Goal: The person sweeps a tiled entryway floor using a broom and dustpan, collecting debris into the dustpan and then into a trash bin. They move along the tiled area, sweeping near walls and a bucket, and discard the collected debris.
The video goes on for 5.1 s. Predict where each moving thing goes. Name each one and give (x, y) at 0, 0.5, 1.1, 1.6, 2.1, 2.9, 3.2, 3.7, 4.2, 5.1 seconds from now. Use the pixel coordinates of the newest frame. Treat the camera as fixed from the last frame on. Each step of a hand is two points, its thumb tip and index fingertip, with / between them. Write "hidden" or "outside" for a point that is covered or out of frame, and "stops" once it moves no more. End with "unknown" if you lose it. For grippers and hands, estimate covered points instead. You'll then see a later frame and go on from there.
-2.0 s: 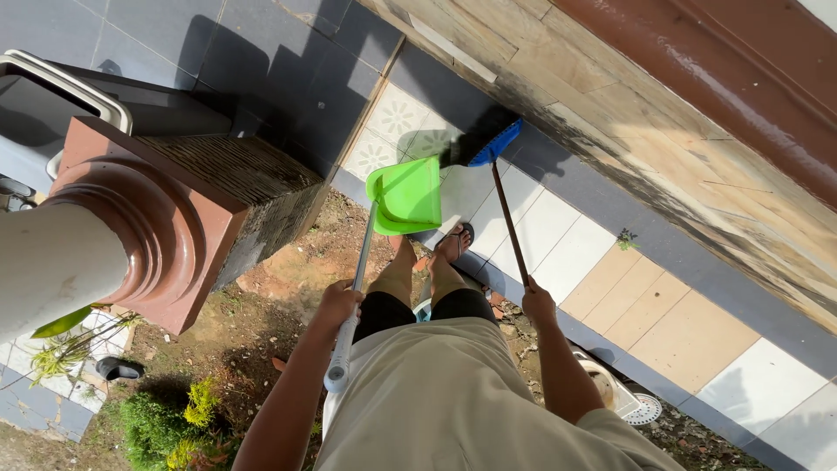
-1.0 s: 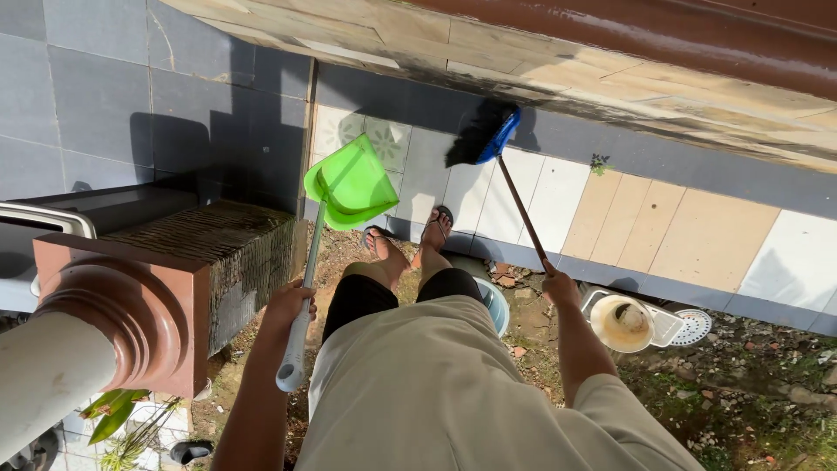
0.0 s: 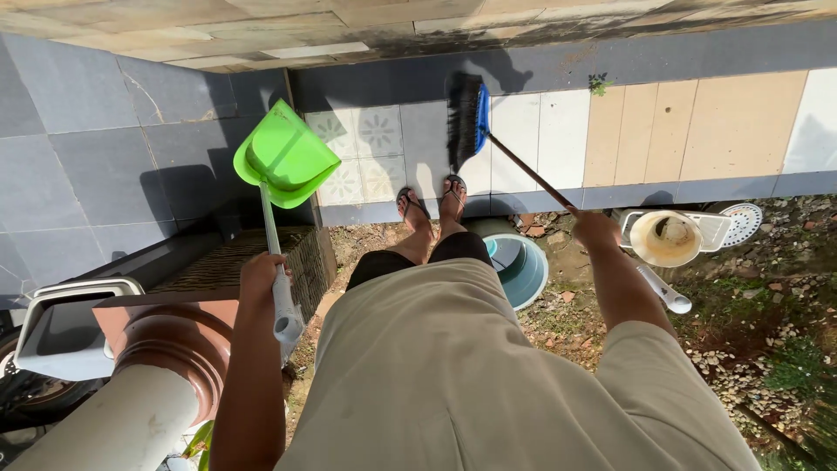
blue broom with wooden handle: (480, 122) (471, 112) (533, 91) (619, 86) (452, 151) (600, 201) (451, 257) (439, 214) (503, 203) (522, 206)
green long-handled dustpan: (285, 157) (341, 149) (394, 144) (415, 120) (336, 167) (499, 117) (514, 122) (444, 129) (466, 120) (601, 109)
left hand: (289, 259)/(291, 266) (311, 244)/(309, 240) (374, 235)/(371, 235) (367, 216)/(365, 217) (305, 232)/(303, 238) (398, 159)/(394, 146) (392, 130)/(397, 119) (344, 113)/(346, 100) (365, 136)/(360, 114) (505, 105)/(495, 84)
right hand: (588, 227)/(575, 217) (562, 264)/(556, 239) (614, 205)/(615, 202) (662, 245)/(656, 225) (532, 230)/(532, 231) (522, 350)/(522, 350) (339, 372)/(347, 371) (355, 278)/(346, 280) (412, 275)/(402, 275) (459, 283)/(446, 285)

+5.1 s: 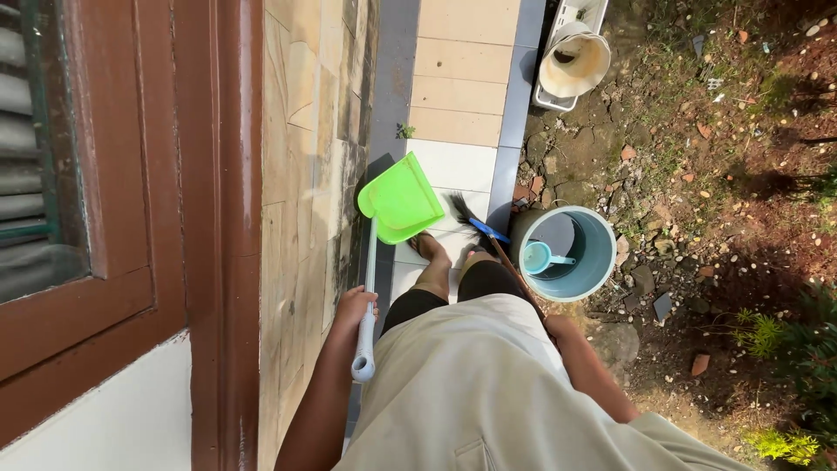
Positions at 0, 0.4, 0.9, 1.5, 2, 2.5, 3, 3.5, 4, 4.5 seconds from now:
blue broom with wooden handle: (487, 230) (493, 125) outside outside (391, 148) outside (403, 108) (444, 84) (386, 178) (397, 77)
green long-handled dustpan: (399, 199) (391, 197) (393, 180) (386, 170) (387, 181) (390, 169) (386, 171) (387, 176) (390, 198) (380, 200)
left hand: (376, 297)/(363, 288) (384, 291)/(371, 284) (406, 238)/(405, 244) (417, 210)/(416, 217) (416, 221)/(410, 220) (404, 215)/(408, 213) (402, 214)/(405, 213) (403, 223)/(407, 225) (404, 244)/(407, 247) (404, 260)/(408, 256)
right hand: (548, 317)/(547, 328) (545, 226)/(548, 231) (694, 44)/(705, 30) outside (554, 94)/(550, 92) outside (572, 106)/(566, 101) (674, 111)/(676, 102) (541, 198)/(539, 195) (634, 104)/(616, 88)

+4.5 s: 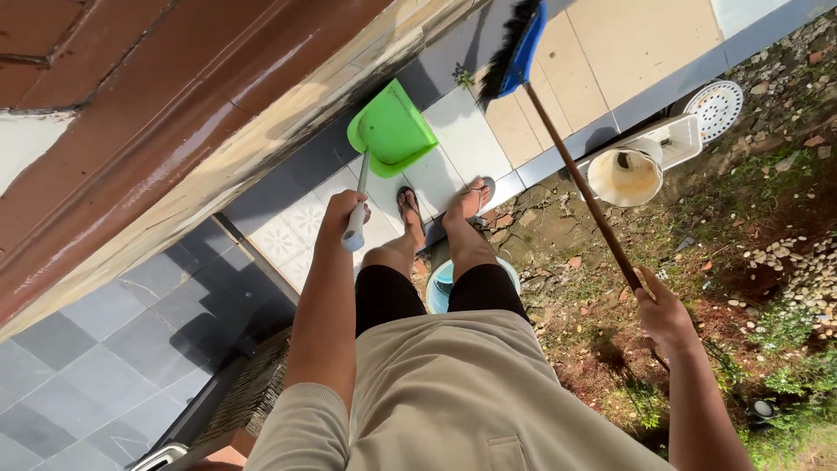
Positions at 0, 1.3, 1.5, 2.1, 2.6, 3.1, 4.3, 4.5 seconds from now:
blue broom with wooden handle: (523, 55) (495, 141) (401, 145) (408, 157) (363, 185) (349, 218) (307, 282) (331, 331)
green long-handled dustpan: (391, 130) (344, 176) (343, 175) (334, 178) (321, 207) (313, 228) (358, 293) (365, 301)
left hand: (358, 201)/(365, 199) (307, 210)/(309, 213) (310, 209)/(309, 212) (308, 218)/(306, 219) (305, 253)/(305, 253) (305, 269)/(310, 263) (392, 318)/(400, 307) (388, 305)/(394, 301)
right hand: (639, 295)/(641, 267) (500, 305)/(514, 286) (452, 282)/(460, 266) (469, 371)/(481, 354) (459, 313)/(460, 288) (508, 363)/(515, 343) (388, 226)/(382, 210) (399, 270)/(394, 251)

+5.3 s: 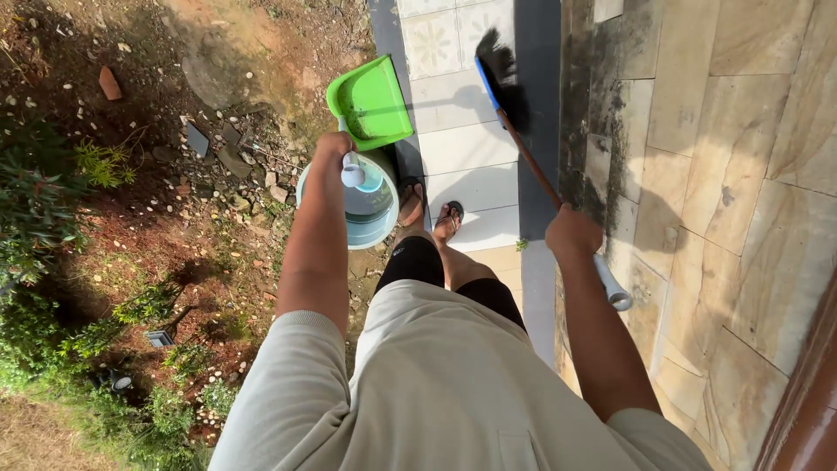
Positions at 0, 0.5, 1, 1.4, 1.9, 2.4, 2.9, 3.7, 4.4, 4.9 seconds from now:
blue broom with wooden handle: (492, 92) (407, 98) (424, 128) (409, 19) (318, 24) (409, 28) (537, 145) (584, 145) (582, 199) (582, 281)
green long-handled dustpan: (370, 105) (365, 105) (342, 107) (317, 100) (241, 97) (285, 107) (480, 49) (499, 81) (489, 125) (505, 162)
left hand: (347, 148)/(356, 154) (353, 143)/(345, 139) (318, 173)/(321, 168) (308, 183)/(307, 178) (261, 217)/(265, 218) (282, 206)/(283, 211) (379, 157)/(379, 151) (389, 138)/(388, 132) (408, 173)/(408, 175) (409, 201)/(408, 209)
right hand: (565, 222)/(570, 209) (554, 299)/(553, 279) (504, 262)/(510, 250) (559, 234)/(565, 214) (442, 100)/(451, 101) (562, 226)/(573, 206) (618, 177)/(642, 188) (680, 195)/(656, 203) (610, 248)/(647, 248) (670, 298)/(655, 310)

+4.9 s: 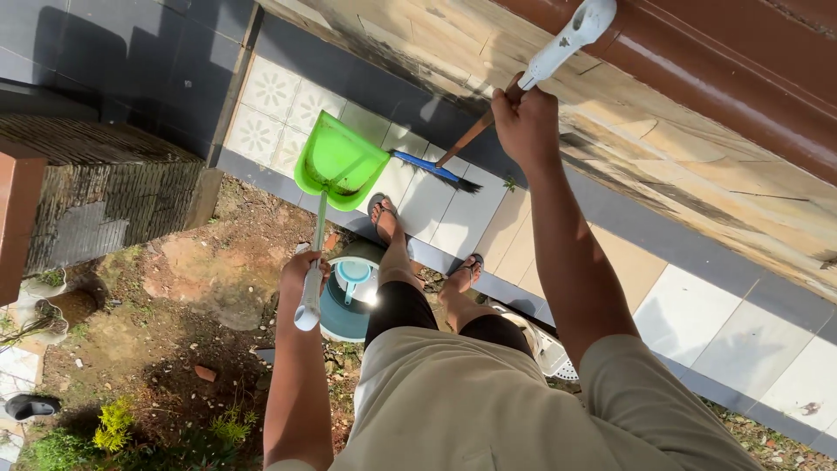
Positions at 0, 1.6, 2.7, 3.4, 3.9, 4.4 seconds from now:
blue broom with wooden handle: (429, 167) (363, 149) (407, 163) (408, 165) (294, 179) (135, 374)
green long-handled dustpan: (340, 161) (336, 147) hidden hidden (256, 173) (48, 388)
small green weed: (509, 184) hidden (513, 184) (527, 195) (482, 181) (326, 189)
left hand: (314, 254)/(319, 259) (366, 186)/(358, 177) (409, 208)/(404, 217) (408, 205)/(401, 217) (244, 260)/(234, 251) (172, 424)/(162, 424)
right hand: (498, 94)/(506, 115) (331, 188)/(323, 177) (514, 186)/(518, 181) (531, 189)/(530, 191) (481, 169)/(481, 168) (318, 173)/(321, 169)

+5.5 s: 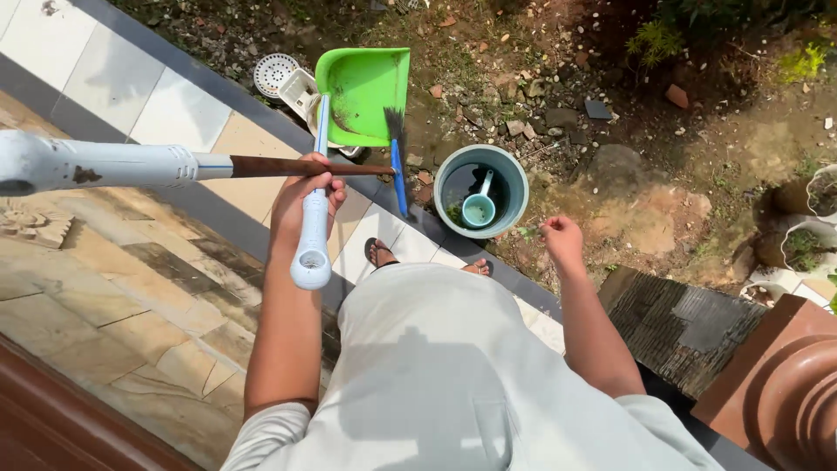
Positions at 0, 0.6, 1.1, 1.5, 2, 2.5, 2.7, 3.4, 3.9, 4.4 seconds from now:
blue broom with wooden handle: (396, 174) (207, 215) (172, 199) (201, 179) (187, 180) (218, 254) (262, 273) (267, 280) (287, 292) (91, 44)
green long-handled dustpan: (362, 96) (148, 158) (104, 156) (134, 144) (162, 171) (217, 241) (237, 283) (342, 336) (324, 324) (222, 260)
small green weed: (534, 232) (420, 181) (398, 37) hidden hidden hidden hidden hidden hidden hidden
left hand: (330, 174)/(325, 162) (165, 223)/(157, 213) (133, 234)/(122, 227) (170, 196)/(164, 191) (236, 198)/(235, 188) (270, 260)/(267, 258) (302, 296)/(301, 295) (416, 343)/(421, 343) (406, 326)/(411, 326) (310, 281)/(312, 277)
right hand: (541, 228)/(543, 226) (428, 172)/(428, 174) (405, 32)/(413, 32) (129, 124)/(126, 126) (187, 190)/(206, 203) (261, 185)/(270, 189) (301, 166)/(310, 172) (335, 135)/(327, 169) (305, 152)/(305, 170) outside

